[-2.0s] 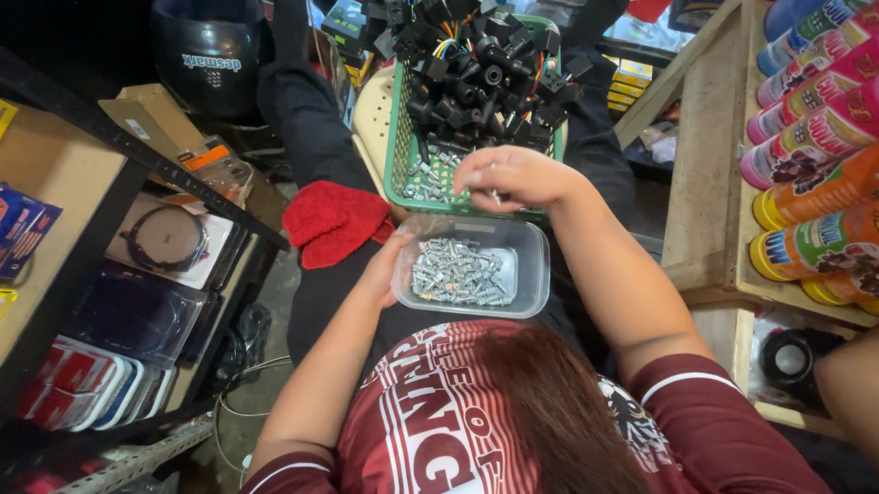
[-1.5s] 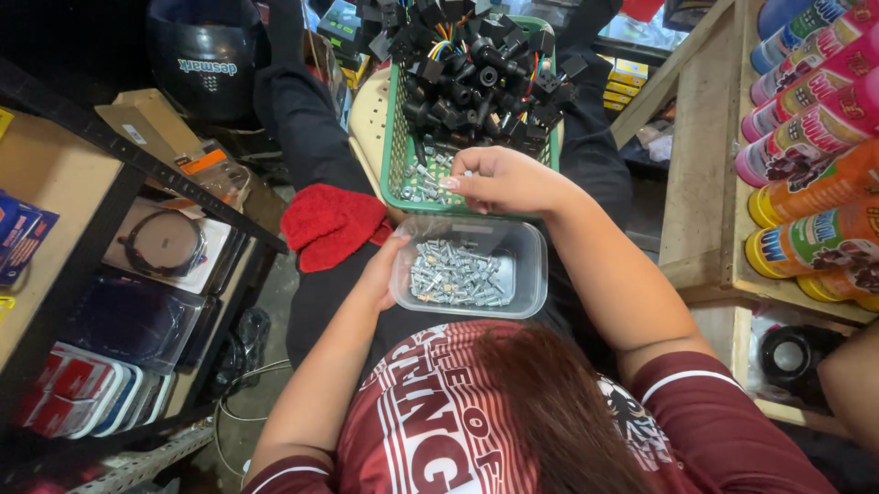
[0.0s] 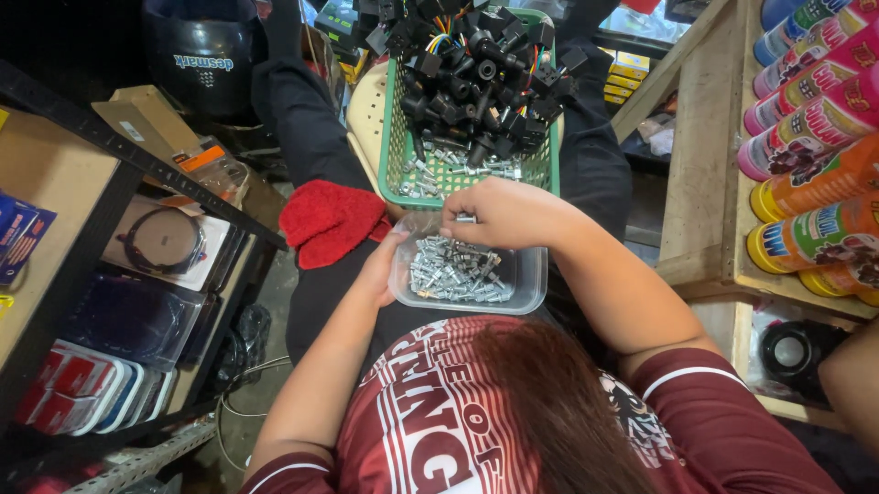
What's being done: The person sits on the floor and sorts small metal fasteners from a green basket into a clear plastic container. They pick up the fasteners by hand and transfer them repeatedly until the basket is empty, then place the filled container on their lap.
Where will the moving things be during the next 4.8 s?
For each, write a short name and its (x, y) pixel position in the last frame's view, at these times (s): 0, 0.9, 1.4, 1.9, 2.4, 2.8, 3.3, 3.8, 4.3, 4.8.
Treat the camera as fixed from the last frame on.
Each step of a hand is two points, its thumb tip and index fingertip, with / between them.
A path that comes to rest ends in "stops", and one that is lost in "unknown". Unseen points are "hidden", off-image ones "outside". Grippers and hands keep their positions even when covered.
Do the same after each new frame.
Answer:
right hand: (447, 235)/(454, 232) (446, 230)/(451, 225) (456, 263)/(442, 235) (440, 247)/(429, 223) (444, 207)/(439, 192) (475, 189)/(476, 178) (465, 200)/(469, 187) (464, 210)/(454, 203) (471, 211)/(464, 204) (475, 206)/(467, 200)

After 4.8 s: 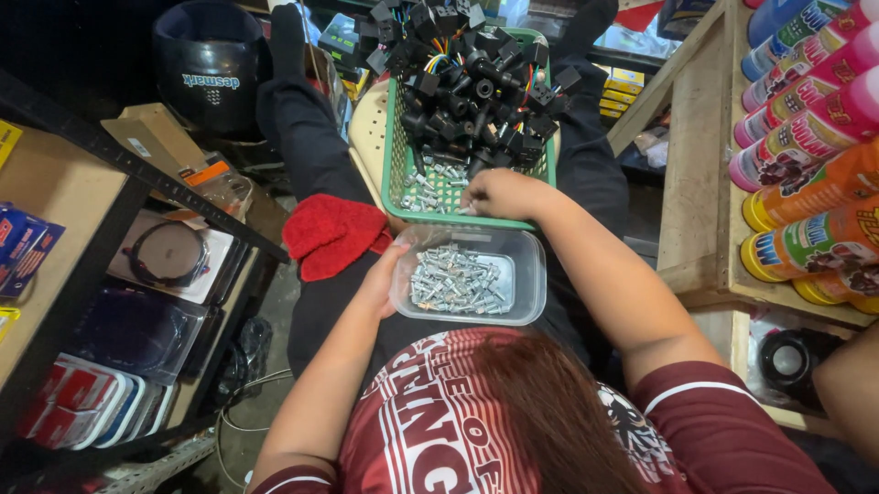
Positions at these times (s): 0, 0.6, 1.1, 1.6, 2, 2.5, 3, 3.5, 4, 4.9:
handful of metal fasteners: (468, 210) (480, 225) (463, 239) hidden hidden hidden hidden hidden hidden hidden
right hand: (474, 217)/(467, 211) (470, 224)/(453, 212) (450, 258)/(439, 242) (420, 202)/(414, 192) (413, 212)/(408, 192) (422, 218)/(405, 199) (424, 220)/(405, 205) (429, 220)/(407, 207) (426, 219)/(407, 209) (417, 214)/(410, 214)

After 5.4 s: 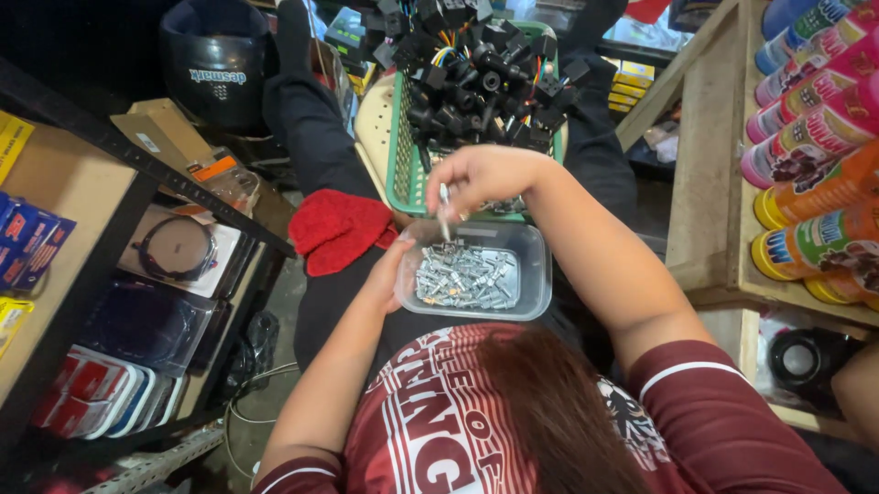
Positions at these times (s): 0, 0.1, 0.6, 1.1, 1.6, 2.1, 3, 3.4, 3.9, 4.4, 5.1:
handful of metal fasteners: (445, 206) (449, 227) hidden hidden hidden hidden hidden hidden hidden hidden hidden
right hand: (444, 211)/(433, 205) (449, 239)/(435, 236) (450, 261)/(424, 242) (435, 263)/(410, 237) (449, 209)/(442, 198) (494, 216)/(463, 208) (499, 203)/(498, 192) (493, 211)/(484, 200) (491, 209)/(482, 201) (490, 207)/(486, 196) (480, 207)/(482, 203)

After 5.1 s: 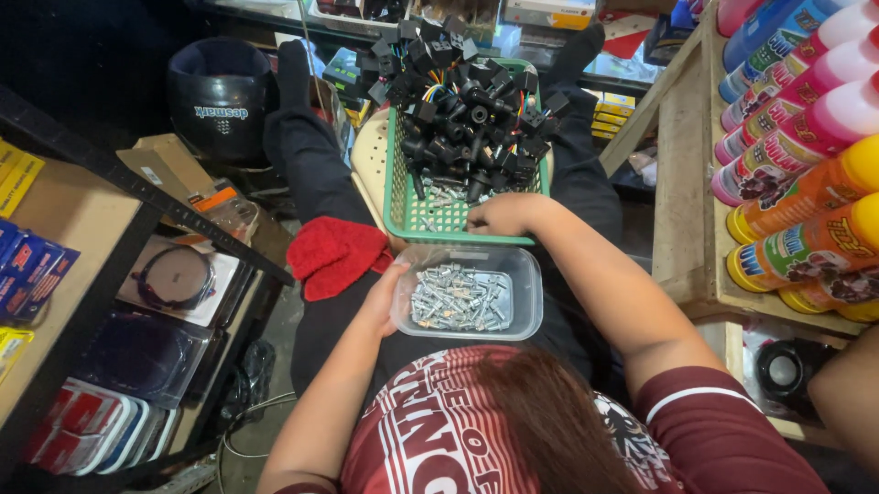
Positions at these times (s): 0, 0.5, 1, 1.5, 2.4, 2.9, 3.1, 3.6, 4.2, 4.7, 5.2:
handful of metal fasteners: (477, 228) (473, 226) (476, 220) (481, 210) (514, 227) (546, 243) (543, 243) (539, 243) (538, 246) (566, 250) (661, 260)
right hand: (472, 237)/(474, 233) (467, 237)/(468, 236) (466, 234)/(475, 234) (463, 190)/(468, 203) (523, 232)/(532, 224) (546, 259)/(557, 244) (539, 264)/(553, 249) (529, 265)/(544, 254) (530, 275)/(544, 259) (563, 283)/(579, 266) (690, 294)/(711, 275)

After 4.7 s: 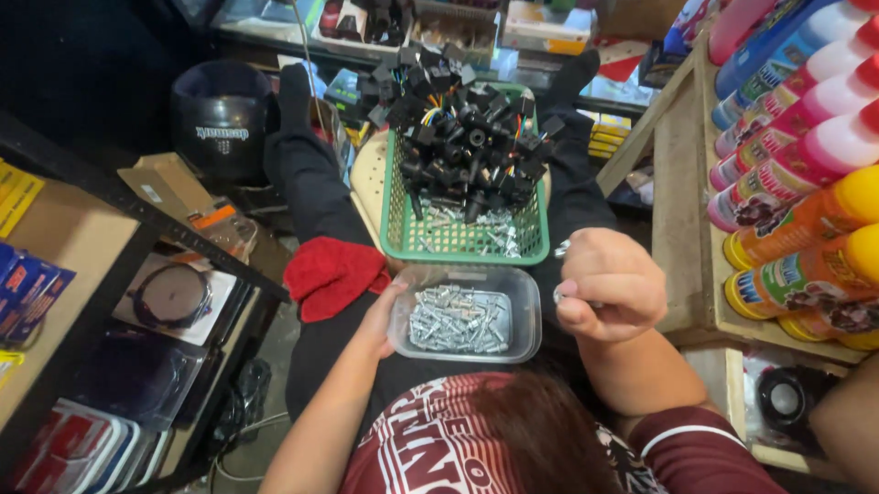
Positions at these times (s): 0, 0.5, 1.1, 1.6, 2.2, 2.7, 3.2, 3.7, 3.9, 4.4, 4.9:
handful of metal fasteners: (562, 272) (653, 283) (846, 367) (815, 362) (515, 281) (466, 283) (453, 298) (451, 300) (452, 305) hidden hidden
right hand: (560, 304)/(575, 287) (681, 316)/(702, 298) outside/(870, 397) (832, 390)/(838, 365) (504, 302)/(508, 285) (447, 292)/(456, 287) (443, 316)/(449, 296) (447, 314)/(441, 291) (455, 312)/(448, 296) (443, 304)/(439, 286) (450, 298)/(433, 282)

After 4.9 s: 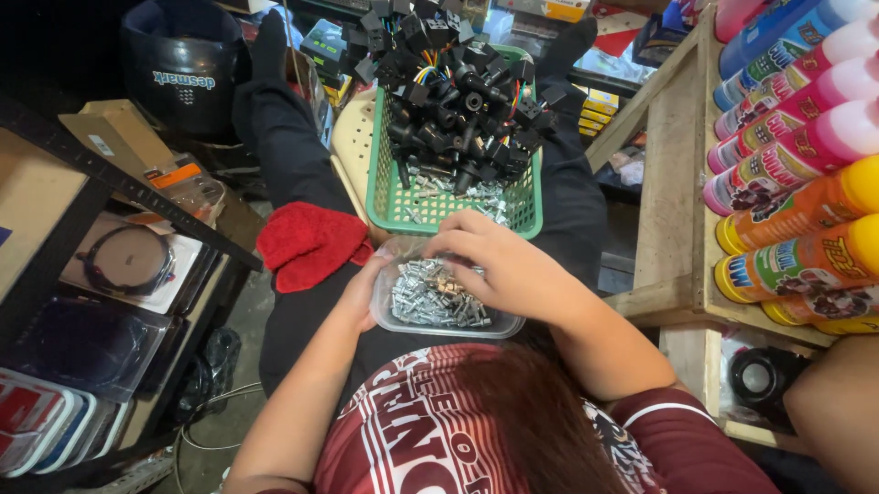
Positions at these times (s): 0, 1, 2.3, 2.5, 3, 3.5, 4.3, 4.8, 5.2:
handful of metal fasteners: hidden hidden hidden hidden hidden (463, 219) (484, 185) (508, 162) (464, 223)
right hand: (448, 273)/(432, 256) (428, 295)/(416, 287) (472, 227)/(471, 214) (469, 232)/(469, 217) (464, 233)/(477, 218) (456, 232)/(461, 225) (471, 168)/(463, 179) (503, 136)/(496, 151) (480, 198)/(480, 215)

